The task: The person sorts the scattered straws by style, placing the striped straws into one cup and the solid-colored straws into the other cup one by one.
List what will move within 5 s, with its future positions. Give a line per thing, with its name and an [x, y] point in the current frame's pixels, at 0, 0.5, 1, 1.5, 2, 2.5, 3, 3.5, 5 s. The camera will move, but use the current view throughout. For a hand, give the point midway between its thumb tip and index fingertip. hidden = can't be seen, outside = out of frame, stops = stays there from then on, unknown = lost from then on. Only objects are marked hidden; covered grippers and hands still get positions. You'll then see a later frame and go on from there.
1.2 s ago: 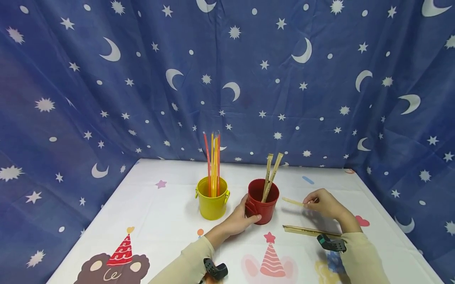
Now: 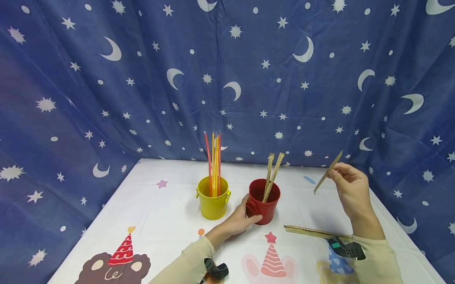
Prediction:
paper-wrapped straw: [328, 172] [336, 168] [305, 174] [284, 183] [278, 188] [275, 184] stops
right hand: [328, 169] [337, 164] [312, 170] [288, 180] [281, 184] [285, 183] [294, 182] [290, 196] [313, 231]

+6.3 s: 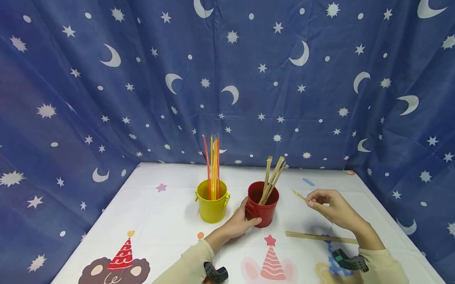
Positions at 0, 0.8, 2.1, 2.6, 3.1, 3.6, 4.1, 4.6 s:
paper-wrapped straw: [316, 207] [305, 188] [289, 175] [279, 179] [279, 183] stops
right hand: [306, 203] [303, 184] [293, 169] [280, 176] [279, 182] [276, 185] [277, 184] [284, 180]

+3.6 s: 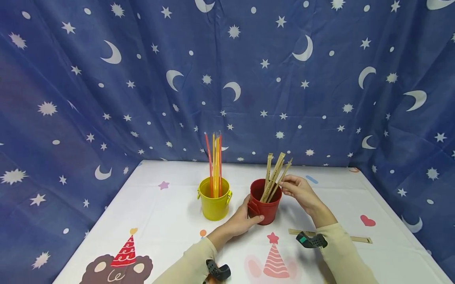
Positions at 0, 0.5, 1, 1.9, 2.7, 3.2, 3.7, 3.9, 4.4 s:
paper-wrapped straw: [329, 236] [329, 236] [329, 236] [329, 236] [328, 236] [327, 235] [325, 224] [323, 217] [318, 203]
right hand: [279, 183] [280, 182] [287, 178] [303, 201] [320, 235] [319, 234] [318, 222] [318, 217] [314, 199]

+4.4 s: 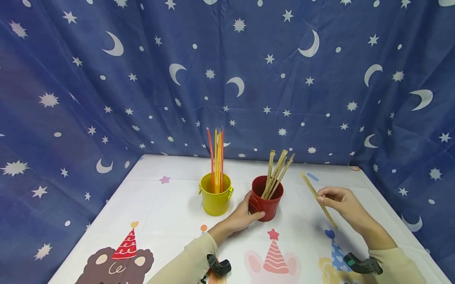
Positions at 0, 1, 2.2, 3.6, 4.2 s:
paper-wrapped straw: [320, 201] [309, 165] [292, 163] [280, 171] [277, 174]
right hand: [316, 197] [308, 163] [294, 161] [281, 171] [279, 177]

